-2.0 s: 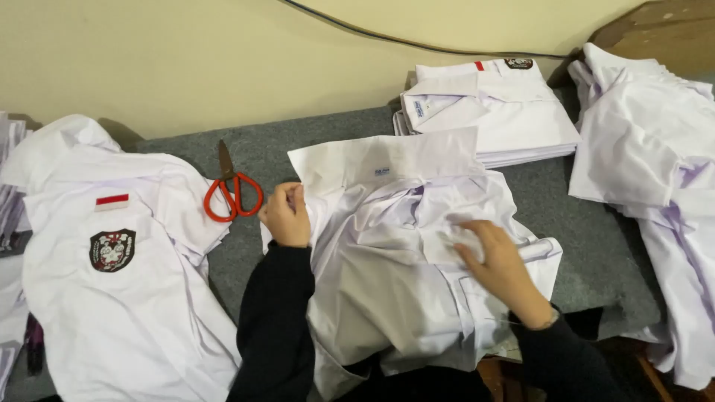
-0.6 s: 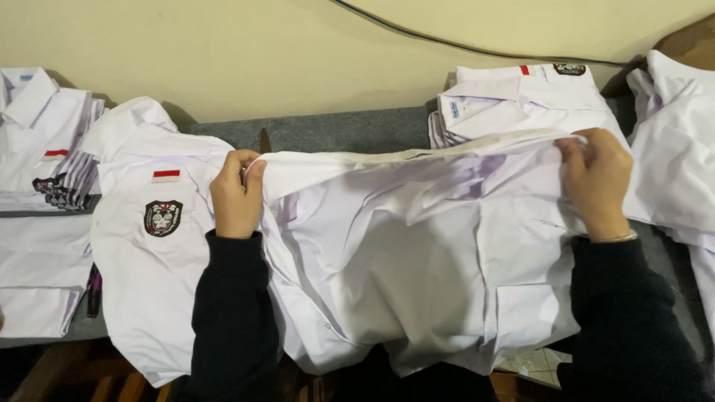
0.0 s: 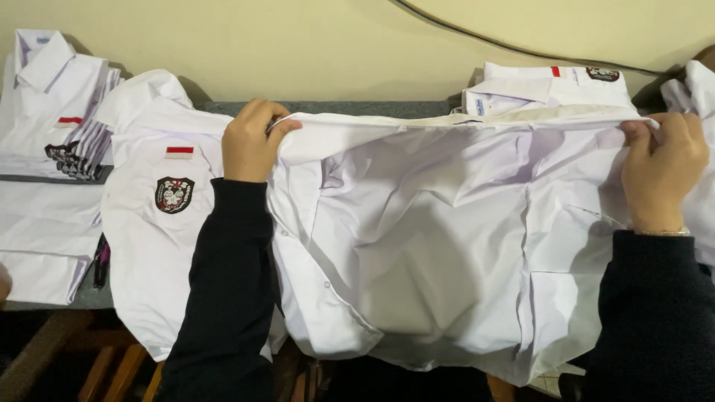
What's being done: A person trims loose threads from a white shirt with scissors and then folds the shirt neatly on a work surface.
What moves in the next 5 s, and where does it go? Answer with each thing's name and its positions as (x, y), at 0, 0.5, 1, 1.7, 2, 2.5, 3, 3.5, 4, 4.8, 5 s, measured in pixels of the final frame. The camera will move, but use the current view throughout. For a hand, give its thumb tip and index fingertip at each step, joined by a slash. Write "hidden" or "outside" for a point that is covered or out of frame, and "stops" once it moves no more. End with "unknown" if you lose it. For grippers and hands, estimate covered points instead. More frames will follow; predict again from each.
white short-sleeved uniform shirt: (447, 234) (443, 248) (440, 253) (435, 253) (440, 260) (440, 275) (433, 273) (435, 264) (431, 268) stops
left hand: (299, 120)/(283, 123) (292, 144)/(278, 124) (288, 267)/(274, 238) (336, 294)/(298, 249) (291, 292)/(281, 256) (268, 297)/(267, 262) (284, 322)/(291, 278) (272, 258)/(274, 230) (360, 198)/(346, 188) (394, 274)/(385, 232) (381, 275)/(389, 248)
right hand: (635, 120)/(643, 128) (581, 174)/(599, 152) (568, 287)/(590, 250) (540, 321)/(541, 270) (669, 337)/(674, 285) outside/(681, 377) (643, 382)/(663, 362) (609, 284)/(617, 240) (555, 185)/(565, 181) (452, 282)/(449, 254) (504, 266)/(501, 242)

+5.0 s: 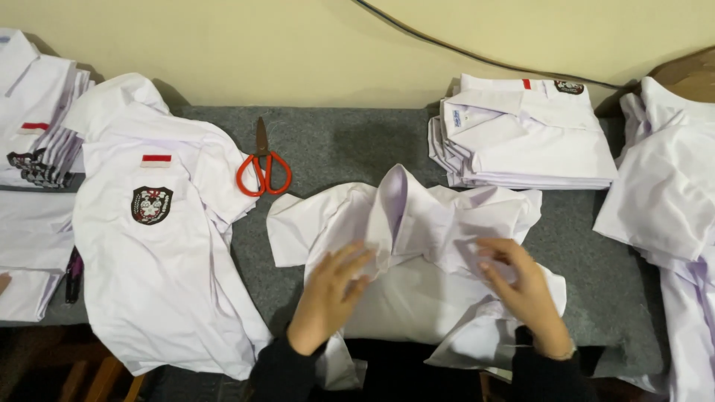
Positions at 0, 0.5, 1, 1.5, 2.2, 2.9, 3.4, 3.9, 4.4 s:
white short-sleeved uniform shirt: (411, 274) (410, 274) (408, 271) (408, 268) (413, 263) (400, 280) (407, 257) (408, 246) (413, 243)
left hand: (367, 277)/(374, 250) (288, 218)/(279, 230) (138, 216)/(79, 211) (279, 269)/(270, 278) (398, 356)/(388, 357) (351, 188)/(329, 184) (341, 148)/(337, 151) (334, 153)/(320, 150) (359, 173)/(348, 149)
right hand: (482, 266)/(479, 243) (524, 220)/(524, 188) (644, 178)/(652, 175) (543, 245)/(549, 230) (520, 305)/(519, 305) (395, 252)/(417, 234) (486, 154)/(486, 149) (499, 166)/(502, 165) (478, 179)/(486, 166)

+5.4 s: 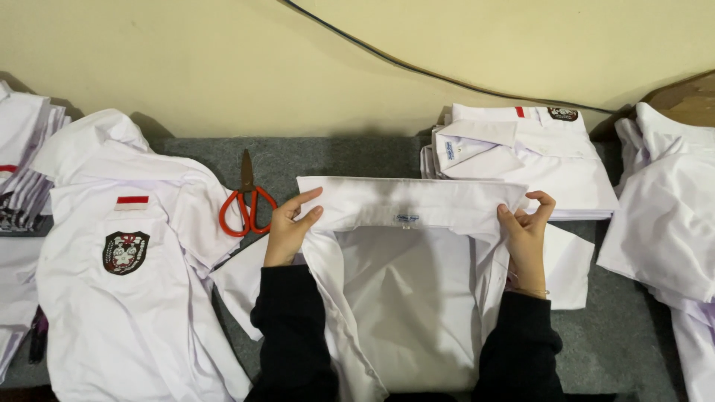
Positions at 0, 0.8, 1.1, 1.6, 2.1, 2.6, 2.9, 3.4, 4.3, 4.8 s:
left hand: (321, 207)/(317, 188) (331, 222)/(321, 193) (330, 217)/(322, 196) (322, 206)/(317, 204) (322, 210)/(314, 196) (419, 219)/(417, 201) (419, 218)/(413, 209) (421, 216)/(416, 211) (410, 207)/(406, 205) (406, 210)/(401, 206)
right hand: (506, 207)/(529, 199) (480, 227)/(489, 202) (482, 224)/(494, 203) (488, 215)/(499, 214) (486, 212)/(490, 210) (486, 215)/(489, 210) (481, 217)/(494, 197) (418, 219)/(423, 206) (456, 215)/(470, 192) (428, 208)/(429, 207)

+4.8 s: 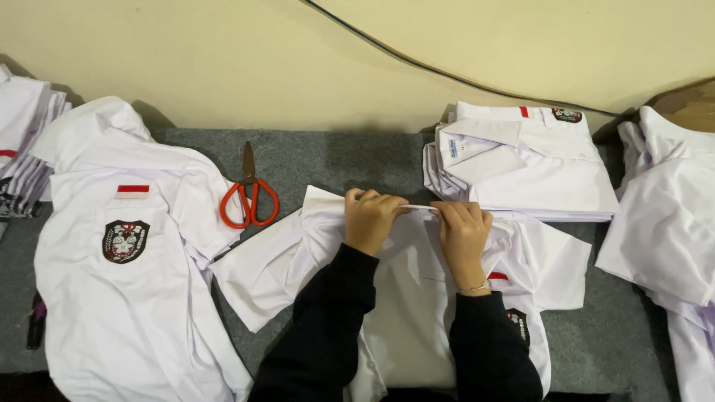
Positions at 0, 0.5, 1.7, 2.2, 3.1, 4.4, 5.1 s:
left hand: (409, 209)/(404, 206) (352, 218)/(349, 213) (379, 215)/(377, 212) (415, 213)/(416, 211) (325, 231)/(316, 227) (417, 204)/(416, 211) (392, 190)/(391, 194)
right hand: (431, 208)/(432, 208) (438, 207)/(443, 208) (443, 211)/(446, 212) (443, 211)/(445, 212) (444, 211)/(448, 214) (431, 215)/(431, 213) (473, 221)/(492, 221)

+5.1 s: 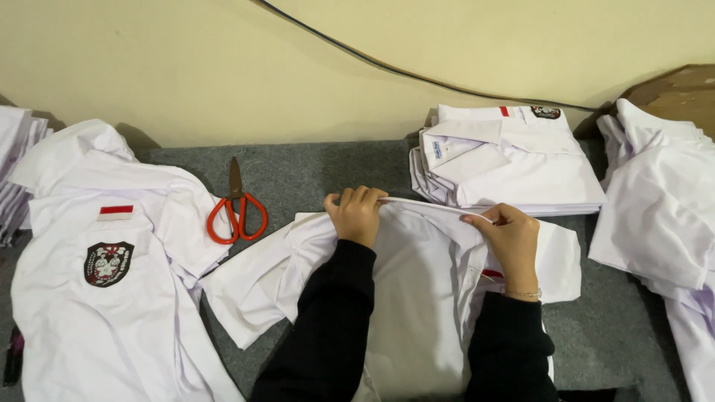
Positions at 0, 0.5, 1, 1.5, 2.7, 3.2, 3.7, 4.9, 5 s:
white short-sleeved uniform shirt: (411, 296) (409, 299) (402, 303) (393, 302) (391, 303) (392, 302) (399, 300) (406, 299) (407, 299)
left hand: (382, 195)/(381, 199) (404, 206)/(399, 208) (367, 215)/(362, 211) (334, 223)/(327, 215) (322, 222)/(316, 212) (320, 221)/(318, 211) (354, 221)/(348, 201) (404, 205)/(396, 209) (405, 206)/(400, 209)
right hand: (465, 221)/(484, 219) (412, 213)/(414, 200) (423, 207)/(429, 208) (425, 206)/(432, 209) (430, 208)/(438, 211) (427, 209)/(435, 211) (427, 209)/(434, 210) (423, 210)/(428, 210) (414, 213)/(419, 209)

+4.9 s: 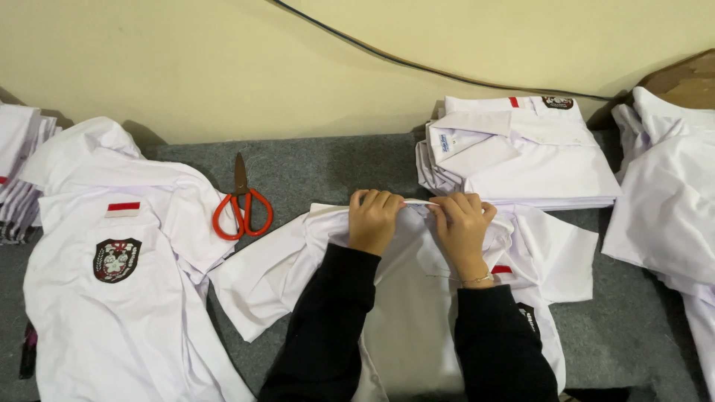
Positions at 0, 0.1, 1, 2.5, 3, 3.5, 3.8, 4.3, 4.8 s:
white short-sleeved uniform shirt: (410, 296) (410, 295) (412, 296) (411, 300) (408, 299) (403, 302) (404, 301) (406, 301) (427, 301)
left hand: (407, 200)/(399, 204) (409, 201)/(403, 204) (392, 195)/(391, 198) (365, 215)/(360, 208) (317, 223)/(311, 214) (316, 217)/(309, 213) (316, 218)/(309, 213) (359, 215)/(361, 195) (463, 221)/(461, 209)
right hand: (427, 205)/(432, 205) (418, 208)/(423, 204) (476, 217)/(491, 217) (485, 216)/(493, 211) (487, 212)/(496, 206) (486, 227)/(498, 214) (493, 223)/(502, 215) (491, 216)/(495, 212) (487, 225)/(499, 213)

